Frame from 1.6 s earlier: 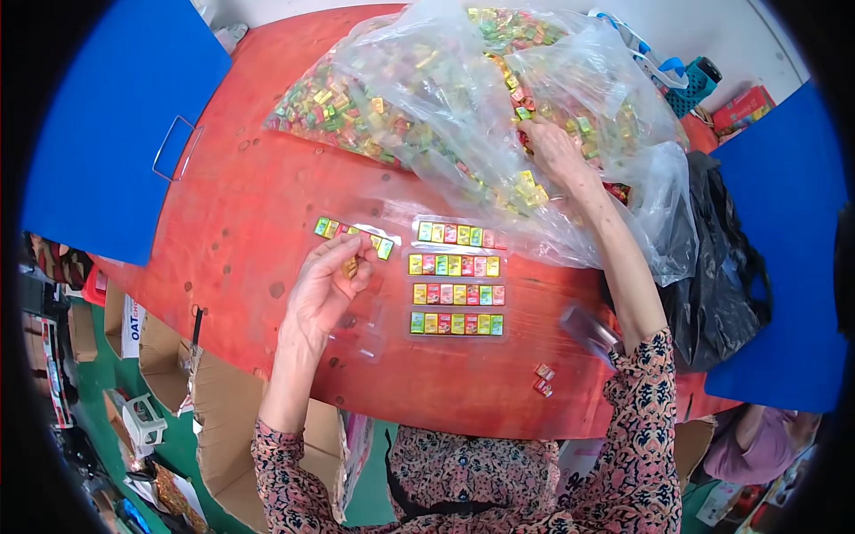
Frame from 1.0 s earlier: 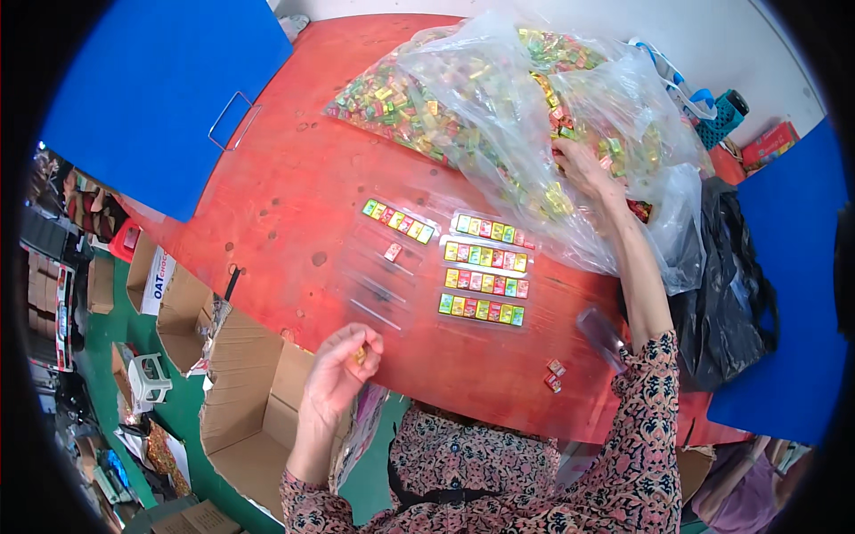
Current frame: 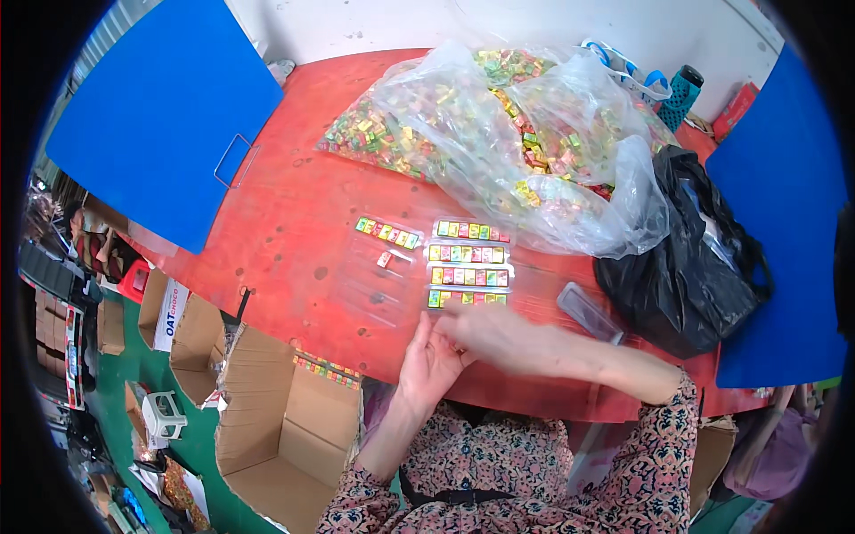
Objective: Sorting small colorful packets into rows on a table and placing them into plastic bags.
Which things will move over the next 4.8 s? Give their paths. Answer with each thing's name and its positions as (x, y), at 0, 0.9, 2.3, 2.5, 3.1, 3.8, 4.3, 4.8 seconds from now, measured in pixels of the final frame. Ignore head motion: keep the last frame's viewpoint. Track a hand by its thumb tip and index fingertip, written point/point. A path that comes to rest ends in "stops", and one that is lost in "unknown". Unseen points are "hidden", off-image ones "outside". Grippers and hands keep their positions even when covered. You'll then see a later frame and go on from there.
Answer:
green wrapped candy: hidden hidden hidden (452, 347) (425, 353) (406, 272) (411, 302) (431, 326)
yellow wrapped candy: hidden hidden (430, 346) (422, 343) (400, 334) (375, 322) (382, 324) (390, 325)
red wrapped candy: hidden hidden hidden (441, 366) (419, 373) (376, 340) (371, 334) (381, 338)
left hand: (423, 313)/(461, 310) (456, 334)/(455, 336) (451, 337)/(455, 340) (444, 337)/(456, 339) (415, 340)/(430, 342) (362, 303)/(389, 301) (364, 302)/(387, 295) (376, 307)/(399, 292)
right hand: (464, 335)/(452, 325) (572, 454)/(579, 451) (581, 448)/(587, 444) unknown

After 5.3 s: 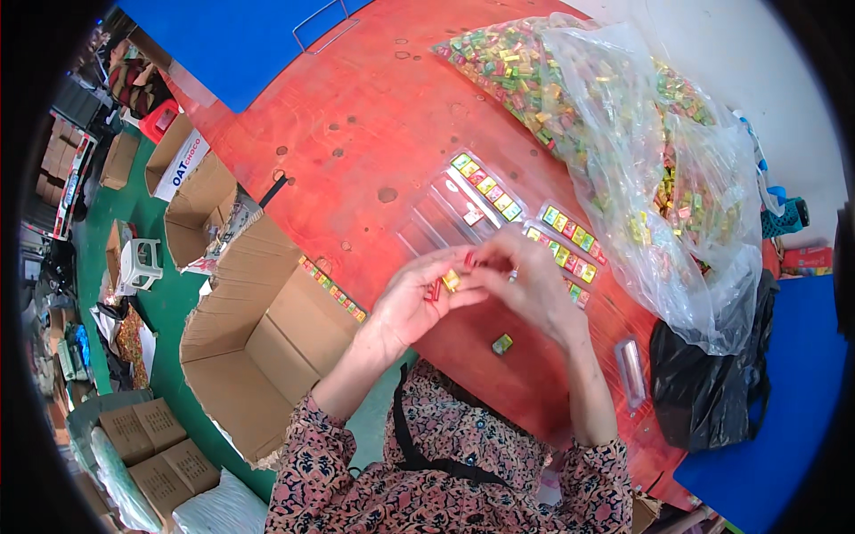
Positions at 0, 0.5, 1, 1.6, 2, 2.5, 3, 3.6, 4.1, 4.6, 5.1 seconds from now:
red wrapped candy: (472, 259) (478, 225) stops
yellow wrapped candy: (450, 280) (442, 210) (445, 212) (441, 209) (438, 206) (439, 197) (440, 188) (462, 190) (477, 199) (494, 234) (488, 229)
red wrapped candy: (434, 290) hidden hidden hidden (424, 213) (441, 236) (497, 198) stops
left hand: (447, 252)/(474, 249) (450, 180)/(461, 189) (454, 184)/(463, 191) (455, 189)/(462, 196) (429, 166)/(464, 189) (425, 173)/(479, 193) (439, 185)/(448, 178) (459, 192)/(458, 187) (469, 197)/(468, 193) (481, 234)/(477, 229) (477, 228)/(471, 208)
right hand: (480, 271)/(481, 259) (495, 233)/(486, 224) (491, 235)/(484, 226) (493, 235)/(484, 225) (490, 229)/(486, 212) (446, 248)/(445, 220) (496, 207)/(498, 188) (494, 212)/(496, 194) (503, 207)/(505, 190) stops

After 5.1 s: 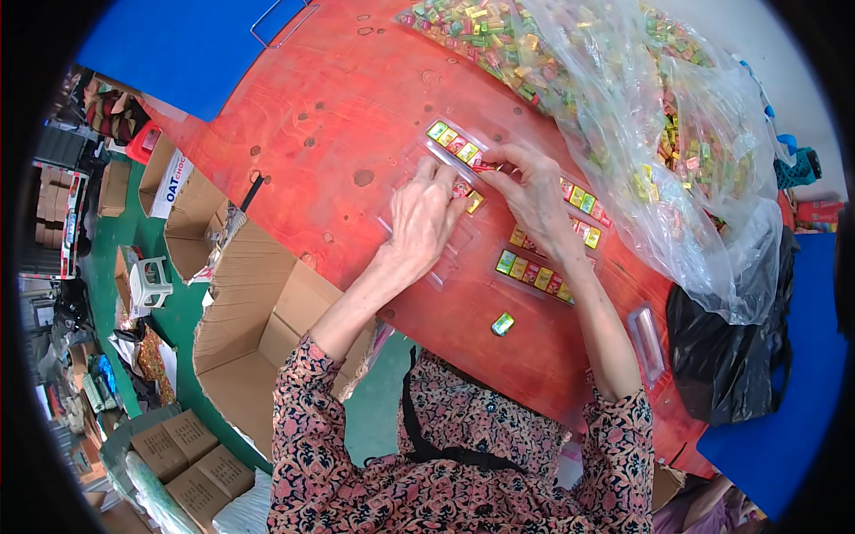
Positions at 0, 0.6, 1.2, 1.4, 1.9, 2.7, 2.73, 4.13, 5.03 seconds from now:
red wrapped candy: (485, 167) (438, 165) (437, 174) (436, 177) (436, 184) (430, 167) (428, 168) (430, 164) (427, 160)
green wrapped candy: hidden hidden hidden hidden hidden (476, 143) (476, 143) (439, 172) (439, 171)
left hand: (463, 200)/(454, 180) (426, 169)/(427, 155) (429, 169)/(425, 155) (431, 168)/(428, 157) (432, 177)/(429, 167) (421, 173)/(419, 166) (421, 173)/(419, 165) (434, 172)/(425, 160) (433, 170)/(422, 159)
right hand: (487, 174)/(486, 158) (471, 172)/(469, 160) (478, 197)/(478, 188) (525, 164)/(527, 154) (671, 126)/(666, 116) (529, 140)/(518, 123) (508, 154)/(495, 140) (469, 193)/(471, 183) (492, 204)/(486, 195)

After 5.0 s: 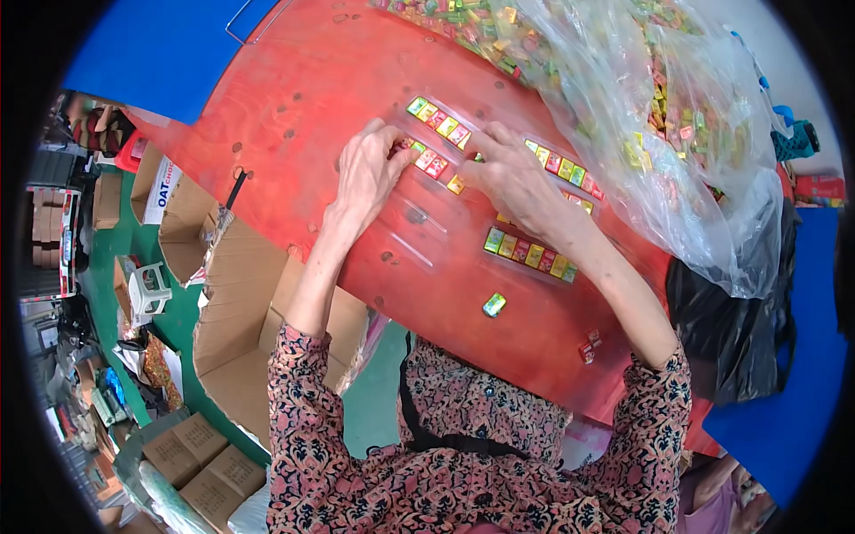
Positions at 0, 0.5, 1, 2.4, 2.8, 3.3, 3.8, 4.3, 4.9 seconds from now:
green wrapped candy: (494, 304) (490, 316) (668, 121) hidden hidden hidden hidden hidden hidden
left hand: (412, 152)/(401, 142) (412, 147)/(402, 134) (402, 153)/(398, 144) (400, 160)/(396, 151) (420, 161)/(415, 149) (413, 163)/(412, 149) (418, 161)/(413, 146) (417, 159)/(412, 146) (393, 148)/(399, 140)
right hand: (474, 183)/(467, 174) (507, 316)/(503, 305) (673, 141)/(672, 121) (650, 78)/(654, 82) (656, 55)/(648, 61) (468, 161)/(466, 159) (459, 169)/(450, 161) (465, 178)/(459, 174) (645, 91)/(642, 80)

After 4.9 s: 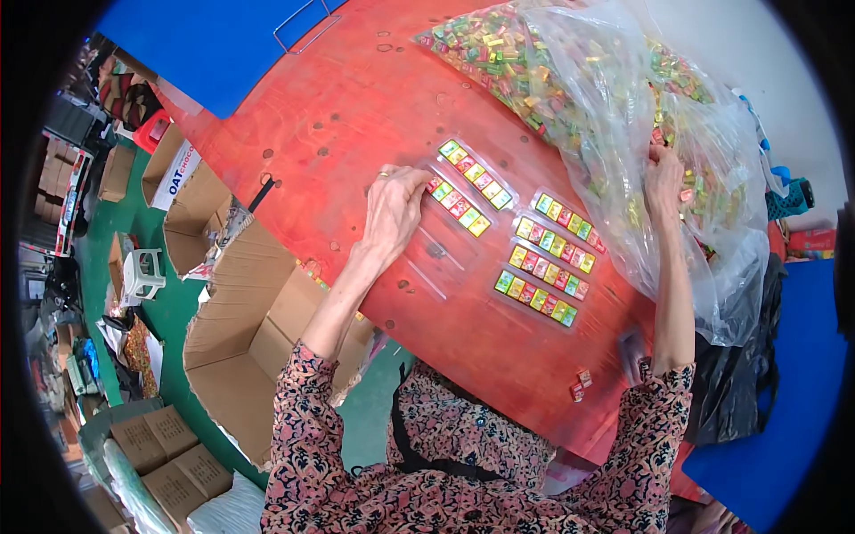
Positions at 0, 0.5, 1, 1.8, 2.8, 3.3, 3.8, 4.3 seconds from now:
handful of colorful wrapped candies: hidden hidden hidden hidden hidden (662, 152) (677, 133) (522, 141)
left hand: (419, 184)/(426, 177) (420, 187)/(428, 181) (409, 189)/(411, 179) (402, 196)/(401, 183) (656, 163)/(662, 146) (644, 155)/(640, 145) (670, 109)/(658, 127) (516, 118)/(511, 132)
right hand: (652, 153)/(650, 142) (651, 153)/(651, 152) (489, 145)/(483, 143) (595, 117)/(590, 116) (647, 171)/(663, 146) (646, 160)/(656, 128) (657, 146)/(654, 128) (514, 150)/(514, 137)

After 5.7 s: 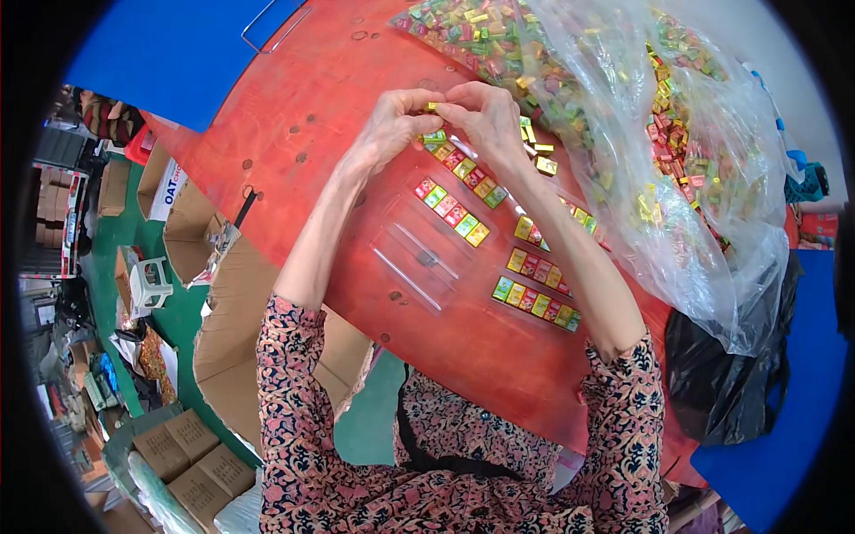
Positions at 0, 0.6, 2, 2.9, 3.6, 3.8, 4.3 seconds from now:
yellow wrapped candy: (433, 107) (425, 129) (407, 174) stops
green and red wrapped candies: hidden (402, 143) (376, 158) (380, 188) (384, 194) (383, 195) (376, 180)
left hand: (437, 122)/(448, 106) (407, 124)/(412, 114) (376, 142)/(383, 134) (389, 175)/(391, 165) (389, 180)/(393, 173) (387, 180)/(392, 175) (384, 172)/(386, 166)
right hand: (438, 108)/(446, 103) (434, 132)/(431, 120) (412, 180)/(410, 167) (441, 183)/(439, 178) (410, 187)/(421, 176) (414, 186)/(423, 180) (433, 160)/(432, 153)

